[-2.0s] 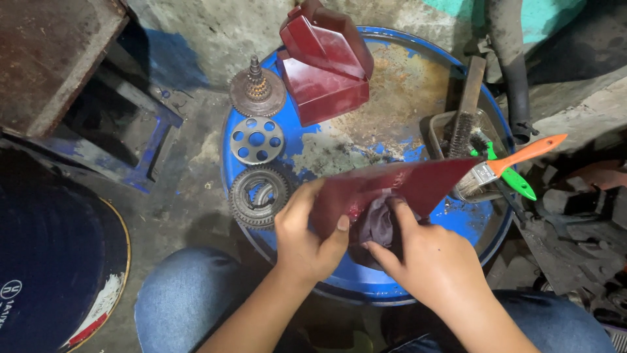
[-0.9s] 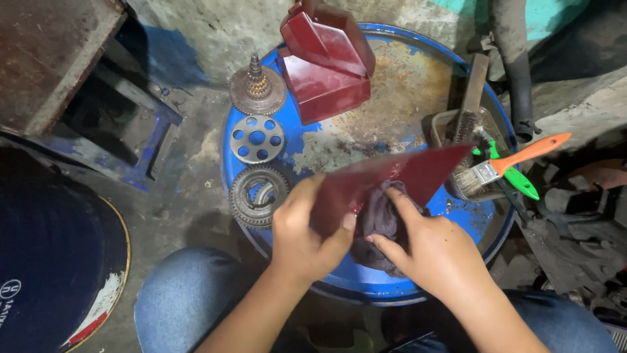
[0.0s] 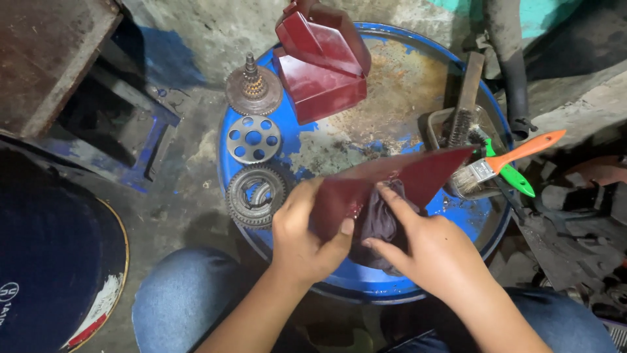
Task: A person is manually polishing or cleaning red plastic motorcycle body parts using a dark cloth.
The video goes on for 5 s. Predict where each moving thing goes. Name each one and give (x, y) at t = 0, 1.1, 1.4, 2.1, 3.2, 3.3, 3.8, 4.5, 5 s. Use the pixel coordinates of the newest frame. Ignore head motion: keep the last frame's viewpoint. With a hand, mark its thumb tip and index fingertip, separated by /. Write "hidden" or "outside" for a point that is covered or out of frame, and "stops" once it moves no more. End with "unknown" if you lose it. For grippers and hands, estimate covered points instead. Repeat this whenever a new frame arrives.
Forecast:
red translucent plastic cover: (385, 183) (382, 185) (380, 175) (360, 158) (375, 188) (374, 190) (380, 194) (393, 194) (397, 189)
dark cloth: (380, 224) (380, 222) (380, 226) (395, 224) (418, 215) (419, 218) (424, 220) (433, 232) (440, 234)
left hand: (348, 219)/(336, 183) (346, 220)/(332, 180) (326, 195)/(324, 176) (306, 181)/(315, 155) (364, 223)/(340, 175) (367, 227)/(341, 176) (372, 230)/(348, 182) (376, 224)/(353, 181) (374, 220)/(357, 180)
right hand: (370, 246)/(381, 184) (368, 243)/(380, 183) (373, 244)/(374, 203) (421, 225)/(405, 210) (355, 241)/(364, 253) (357, 242)/(366, 258) (365, 250)/(364, 255) (353, 225)/(364, 235) (364, 237)/(368, 241)

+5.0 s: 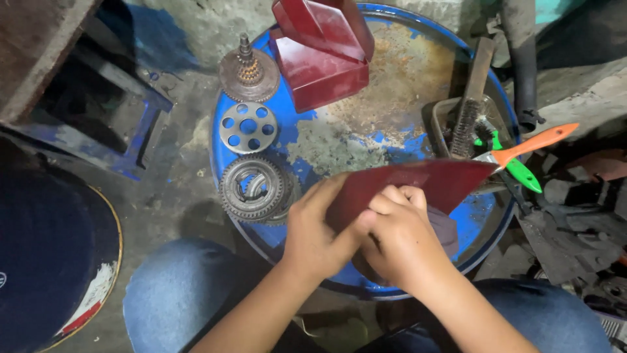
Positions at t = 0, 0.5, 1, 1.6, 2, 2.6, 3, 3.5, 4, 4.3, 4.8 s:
red translucent plastic cover: (402, 184) (423, 179) (401, 195) (402, 187) (397, 184) (400, 190) (399, 184) (400, 188) (385, 171) (400, 186) (400, 197)
dark cloth: (444, 231) (390, 268) (388, 279) (405, 281) (395, 280) (399, 284) (398, 280) (403, 280) (389, 243) (387, 281) (394, 287)
left hand: (376, 217)/(358, 173) (391, 235)/(365, 167) (401, 263)/(367, 183) (396, 249)/(366, 184) (391, 234)/(357, 181) (396, 245)/(362, 183) (390, 232)/(362, 182) (387, 243)/(365, 183) (361, 204)/(346, 167) (372, 224)/(352, 177) (388, 250)/(359, 183)
right hand: (364, 232)/(368, 236) (375, 212)/(379, 216) (363, 217)/(365, 220) (369, 226)/(366, 230) (366, 220)/(376, 230) (364, 234)/(370, 238) (375, 216)/(380, 225) (372, 231)/(377, 234) (402, 194)/(405, 181) (361, 219)/(360, 229) (362, 229)/(360, 235)

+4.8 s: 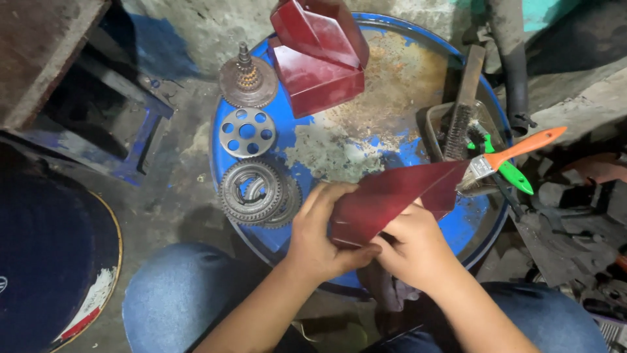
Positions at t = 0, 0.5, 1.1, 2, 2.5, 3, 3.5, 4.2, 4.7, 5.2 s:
left hand: (383, 251)/(354, 187) (370, 236)/(354, 185) (371, 241)/(354, 187) (373, 248)/(354, 185) (373, 244)/(353, 185) (376, 249)/(356, 188) (376, 254)/(355, 188) stops
right hand: (357, 231)/(356, 237) (362, 220)/(348, 228) (372, 228)/(356, 231) (374, 245)/(356, 239) (372, 240)/(344, 231) (368, 238)/(353, 240) (372, 247)/(370, 248) (369, 251)/(367, 252) (369, 248)/(375, 255) (382, 239)/(365, 228)

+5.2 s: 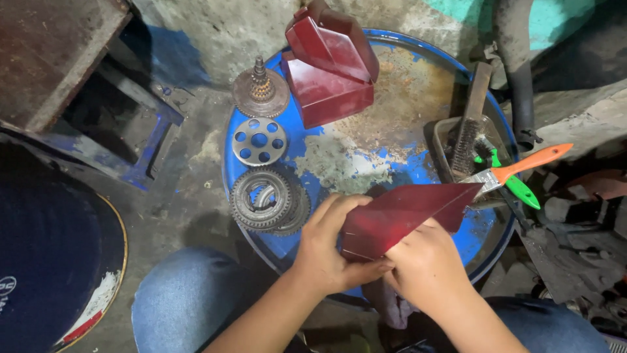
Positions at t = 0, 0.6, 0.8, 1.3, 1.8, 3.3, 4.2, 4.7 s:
red translucent plastic cover: (405, 215) (404, 210) (405, 213) (398, 207) (404, 214) (397, 209) (395, 214) (388, 205)
dark cloth: (392, 306) (393, 304) (396, 304) (393, 299) (394, 305) (393, 301) (388, 303) (388, 293)
left hand: (392, 264)/(369, 201) (391, 261)/(368, 198) (390, 265)/(368, 200) (386, 256)/(365, 194) (394, 263)/(370, 201) (385, 255)/(365, 195) (395, 268)/(366, 201) (386, 253)/(360, 190)
right hand: (390, 250)/(374, 238) (393, 243)/(379, 247) (380, 251)/(387, 261) (377, 241)/(375, 239) (383, 259)/(368, 252) (385, 242)/(372, 243) (381, 248)/(377, 251) (384, 245)/(390, 254)

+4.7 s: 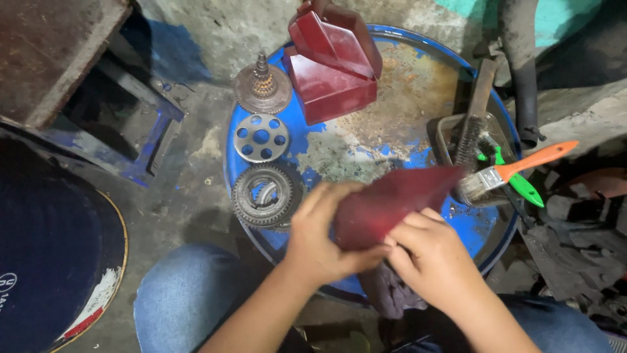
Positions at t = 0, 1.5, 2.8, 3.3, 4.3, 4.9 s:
red translucent plastic cover: (392, 202) (342, 177) (385, 211) (384, 206) (332, 154) (308, 142)
dark cloth: (391, 290) (435, 228) (431, 248) (433, 234) (377, 234) (361, 220)
left hand: (390, 250)/(363, 187) (277, 211)/(271, 149) (383, 256)/(359, 192) (385, 250)/(358, 187) (316, 204)/(283, 154) (276, 190)/(248, 146)
right hand: (386, 242)/(393, 251) (494, 201)/(496, 195) (341, 259)/(339, 239) (335, 251)/(338, 236) (415, 241)/(413, 215) (404, 245)/(407, 174)

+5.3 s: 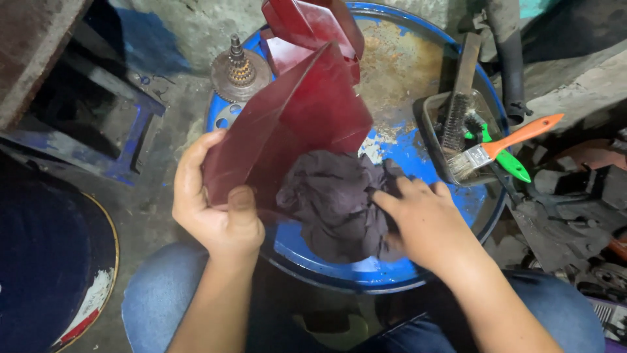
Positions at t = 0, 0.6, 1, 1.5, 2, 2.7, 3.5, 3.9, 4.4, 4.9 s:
red translucent plastic cover: (289, 127) (296, 138) (353, 163) (359, 163) (361, 162) (357, 171) stops
dark cloth: (343, 204) (324, 197) (324, 137) stops
left hand: (242, 191)/(219, 137) (270, 198)/(239, 145) (347, 219)/(306, 158) (360, 211)/(318, 156) (357, 210)/(318, 155) (349, 211)/(318, 159) (351, 215)/(321, 161) (352, 216)/(321, 160) (351, 210)/(321, 156) (350, 208)/(323, 158)
right hand: (392, 241)/(375, 197) (374, 188)/(367, 153) (342, 229)/(343, 225) (358, 220)/(363, 227) (363, 216)/(368, 219) (347, 238)/(339, 229) (343, 216)/(344, 206) (345, 206)/(334, 206) (343, 213)/(342, 216) (341, 207)/(345, 217)

